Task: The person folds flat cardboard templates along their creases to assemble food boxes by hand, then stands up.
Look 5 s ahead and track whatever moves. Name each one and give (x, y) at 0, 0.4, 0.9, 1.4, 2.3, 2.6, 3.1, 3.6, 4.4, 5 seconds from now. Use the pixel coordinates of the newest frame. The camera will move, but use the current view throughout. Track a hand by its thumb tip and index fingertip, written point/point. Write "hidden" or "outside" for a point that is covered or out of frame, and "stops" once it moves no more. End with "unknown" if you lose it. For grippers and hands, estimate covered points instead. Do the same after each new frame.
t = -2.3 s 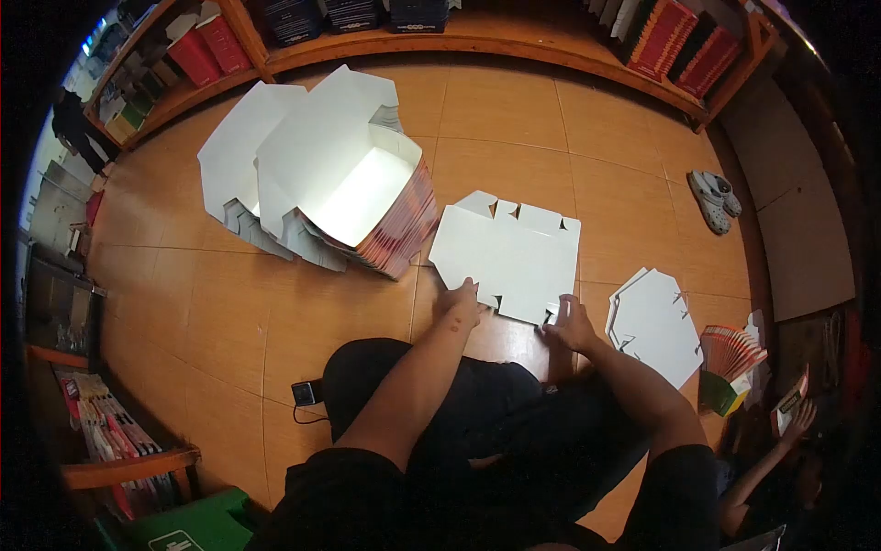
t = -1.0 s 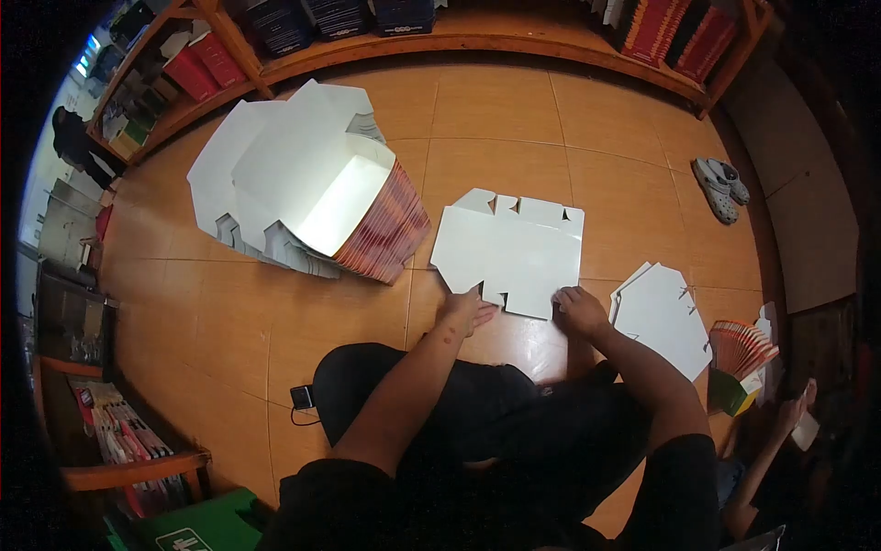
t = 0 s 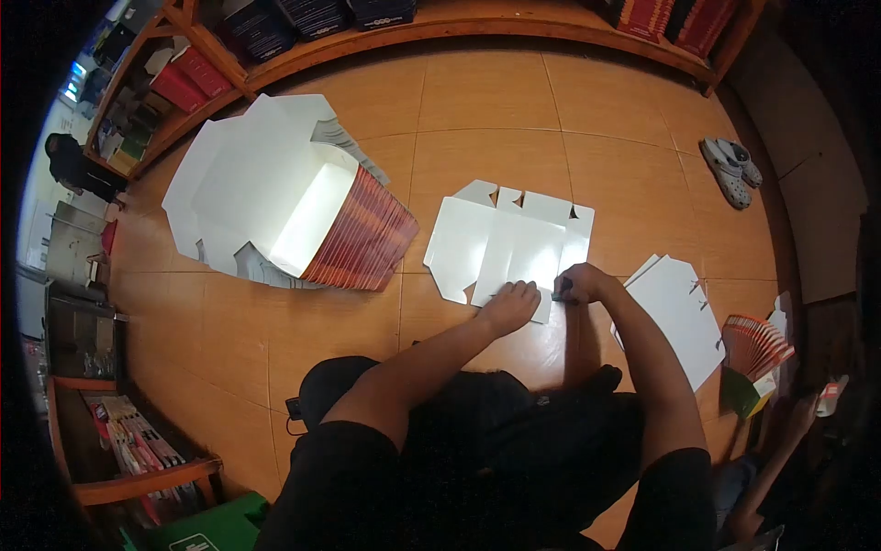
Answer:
white cardboard box templates: (511, 249) (513, 247) (512, 250) (514, 254) (513, 248) (517, 249) (522, 248) (523, 242) (526, 238) (521, 235)
left hand: (527, 305)/(530, 294) (532, 299)/(533, 289) (530, 315)/(535, 295) (498, 322)/(503, 297) (500, 320)/(502, 279) (488, 318)/(490, 302) (495, 305)/(483, 289) (484, 299)/(490, 292) (490, 316)/(497, 287) (465, 352)/(473, 321)
right hand: (568, 298)/(562, 293) (571, 303)/(566, 296) (546, 304)/(549, 293) (558, 303)/(556, 295) (543, 301)/(539, 292) (549, 302)/(548, 290) (547, 307)/(548, 293) (545, 298)/(543, 290) outside outside

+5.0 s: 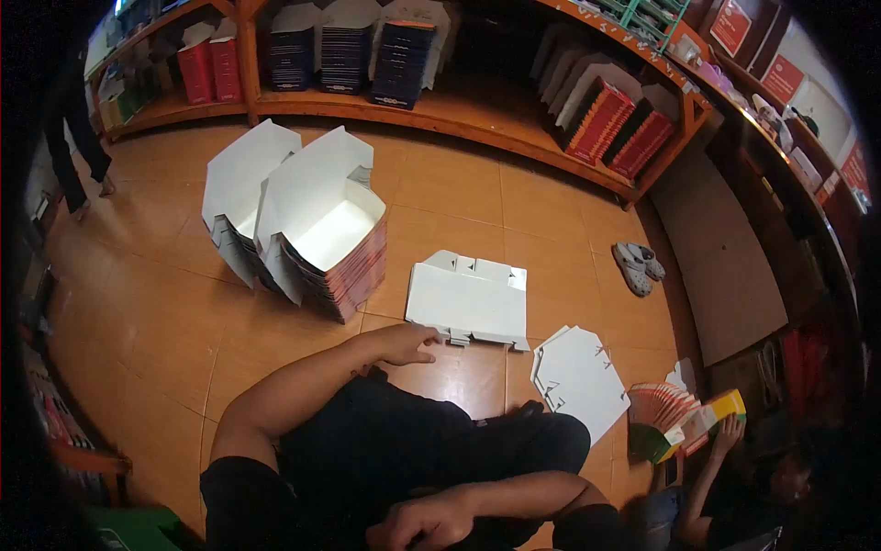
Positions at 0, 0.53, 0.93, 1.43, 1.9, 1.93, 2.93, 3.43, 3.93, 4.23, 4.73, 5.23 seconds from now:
red and white cardboard box templates: (581, 379) (581, 379) (581, 379) (581, 371) (580, 370) (580, 371) (470, 268) (479, 311) (487, 325) (493, 278) (478, 295) (478, 319)
left hand: (432, 363)/(437, 342) (457, 366)/(461, 348) (456, 365)/(458, 351) (449, 362)/(453, 345) (441, 352)/(446, 335) (441, 352)/(446, 335) (462, 299)/(455, 266) (445, 292)/(445, 281) (454, 319)/(463, 309) (419, 255)/(394, 214) (419, 274)/(426, 269) (465, 331)/(461, 308)
right hand: outside (558, 379)/(567, 365) (536, 369)/(551, 363) (541, 358)/(552, 356) (549, 353)/(558, 349) (551, 353)/(560, 348) (499, 282)/(513, 243) (540, 297)/(541, 293) (540, 334)/(541, 316) (581, 315)/(576, 315) (552, 309)/(549, 292) (494, 307)/(509, 282)

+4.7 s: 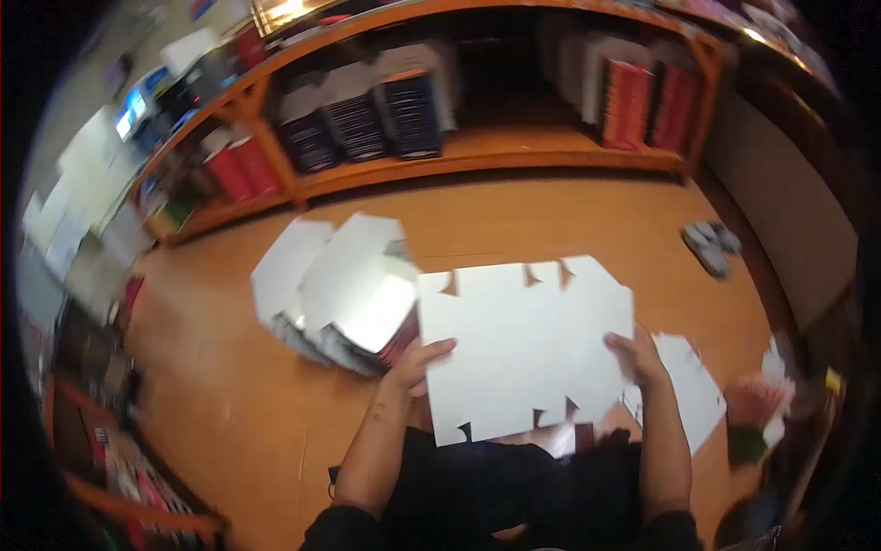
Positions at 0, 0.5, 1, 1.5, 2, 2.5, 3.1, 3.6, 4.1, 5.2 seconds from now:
red and white cardboard box templates: (523, 347) (529, 373) (534, 372) (530, 377) (526, 375) (493, 400) (522, 370) (507, 383) (496, 387) (486, 369)
left hand: (454, 343)/(467, 332) (513, 387)/(511, 361) (482, 370)/(485, 347) (495, 374)/(497, 352) (503, 367)/(506, 350) (489, 366)/(493, 353) (452, 355)/(455, 337) (436, 356)/(442, 326) (445, 358)/(451, 340) (430, 341)/(432, 321)
right hand: (610, 340)/(607, 320) (546, 354)/(560, 322) (582, 329)/(553, 337) (557, 355)/(550, 346) (566, 346)/(553, 342) (531, 373)/(523, 349) (596, 340)/(596, 314) (570, 350)/(564, 341) (550, 378)/(539, 363) (561, 346)/(584, 316)

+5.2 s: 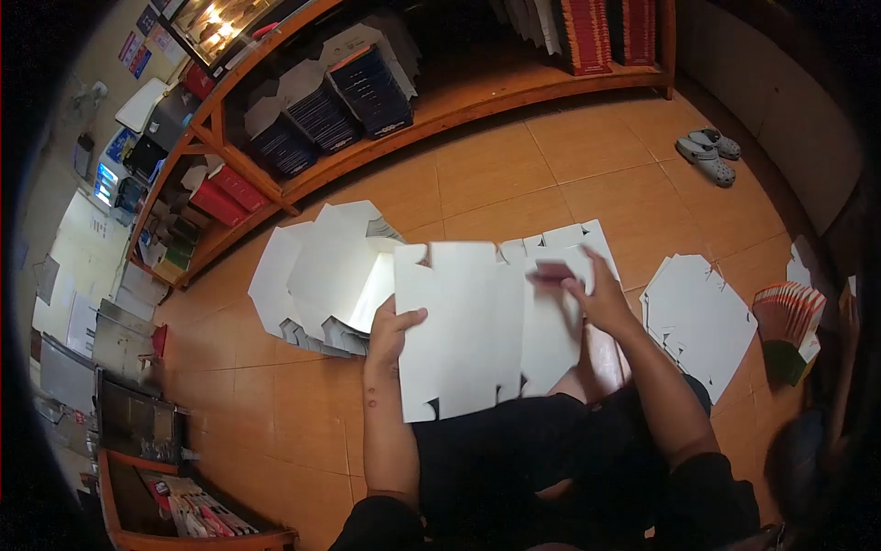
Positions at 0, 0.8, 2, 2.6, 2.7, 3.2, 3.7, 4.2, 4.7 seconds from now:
red and white cardboard box templates: (485, 328) (538, 363) (524, 369) (523, 369) (520, 359) (526, 309) (561, 306) (536, 316) (534, 314)
left hand: (425, 311)/(425, 289) (389, 308)/(459, 286) (446, 327)/(470, 317) (441, 323)/(461, 311) (433, 318)/(456, 305) (432, 296)/(478, 289) (523, 338)/(521, 333) (480, 309)/(483, 304) (488, 314)/(491, 311)
right hand: (566, 287)/(586, 249) (578, 287)/(571, 269) (568, 294)/(547, 290) (560, 304)/(563, 278) (568, 304)/(571, 283) (574, 273)/(572, 268) (592, 262)/(604, 264) (580, 273)/(581, 269) (580, 280)/(583, 270)

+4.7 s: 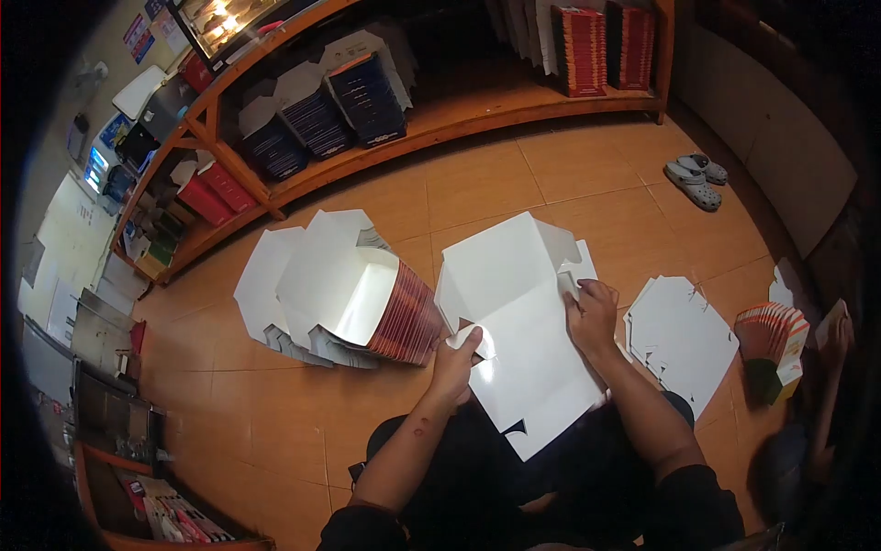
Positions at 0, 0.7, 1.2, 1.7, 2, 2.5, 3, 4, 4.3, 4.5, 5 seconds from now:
red and white cardboard box templates: (523, 331) (506, 320) (502, 313) (502, 311) (496, 317) (473, 284) (472, 283) (442, 268) (439, 258) (436, 253) (453, 263)
left hand: (478, 330)/(480, 326) (442, 316)/(447, 310) (448, 317)/(452, 314) (465, 320)/(469, 318) (458, 319)/(465, 317) (419, 304)/(428, 295) (418, 308)/(427, 297) (399, 311)/(403, 297) (400, 312)/(408, 295) (402, 312)/(414, 291) (405, 313)/(423, 294)
right hand: (569, 299)/(572, 289) (570, 316)/(561, 305) (559, 323)/(561, 313) (548, 319)/(565, 296) (533, 328)/(553, 294) (582, 276)/(591, 264) (578, 288)/(579, 275) (522, 350)/(509, 342) (520, 344)/(524, 327) (524, 341)/(530, 321) (529, 337)/(531, 320)

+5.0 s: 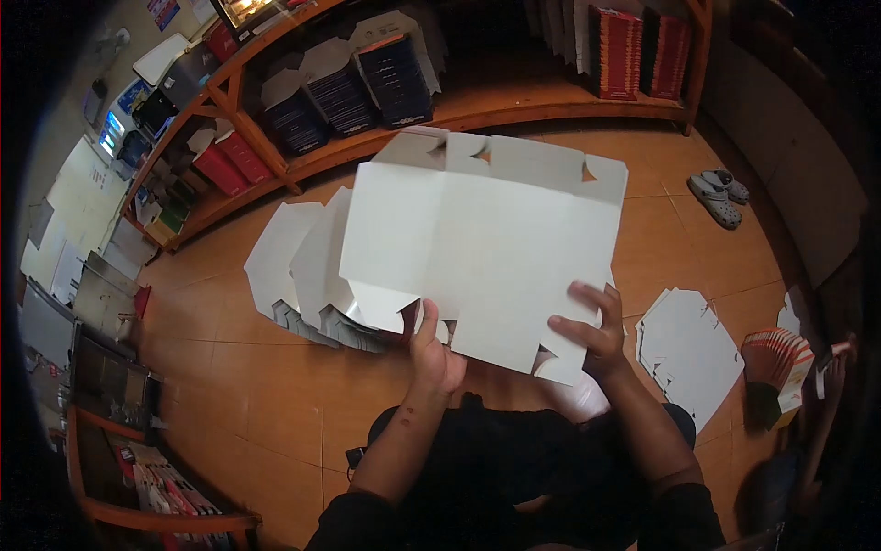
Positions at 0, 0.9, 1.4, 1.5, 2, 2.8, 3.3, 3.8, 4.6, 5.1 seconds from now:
red and white cardboard box templates: (479, 253) (487, 267) (475, 273) (472, 274) (501, 291) (505, 319) (516, 318) (528, 311) (542, 321) (543, 311)
left hand: (424, 301)/(444, 282) (449, 306)/(466, 289) (441, 303)/(445, 293) (441, 303)/(443, 295) (485, 316)/(486, 316) (487, 327)/(485, 324) (506, 321)/(509, 322) (494, 308)/(498, 310) (499, 306)/(485, 307) (472, 291)/(447, 285)
right hand: (549, 337)/(554, 320) (559, 332)/(566, 327) (549, 341)/(554, 318) (546, 357)/(543, 325) (525, 377)/(527, 345) (517, 369)/(518, 360) (510, 352)/(513, 331) (561, 303)/(565, 282) (586, 323)/(588, 318) (609, 296)/(610, 282)

